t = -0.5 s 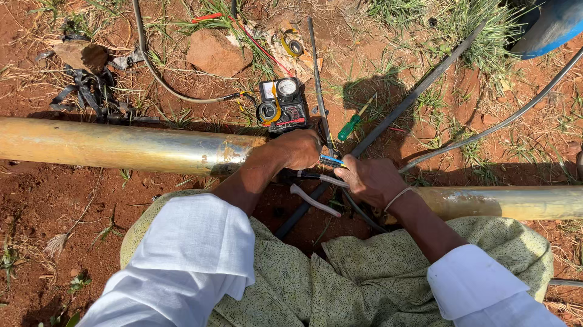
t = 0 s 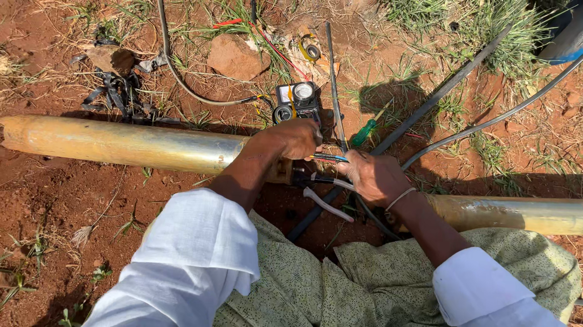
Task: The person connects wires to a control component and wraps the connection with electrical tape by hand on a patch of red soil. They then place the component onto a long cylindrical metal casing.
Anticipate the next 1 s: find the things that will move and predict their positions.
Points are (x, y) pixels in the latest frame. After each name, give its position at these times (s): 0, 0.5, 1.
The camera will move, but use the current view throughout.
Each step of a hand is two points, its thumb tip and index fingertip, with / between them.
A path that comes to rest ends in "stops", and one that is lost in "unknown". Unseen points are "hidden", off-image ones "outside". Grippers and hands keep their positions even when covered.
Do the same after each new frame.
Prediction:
grey cable with blue, red and yellow wire ends: (331, 157) (336, 153) (353, 155)
left hand: (315, 151)/(313, 149) (316, 148)/(319, 147) (335, 152)/(335, 156)
right hand: (343, 168)/(353, 164) (345, 156)/(353, 149) (362, 163)/(359, 163)

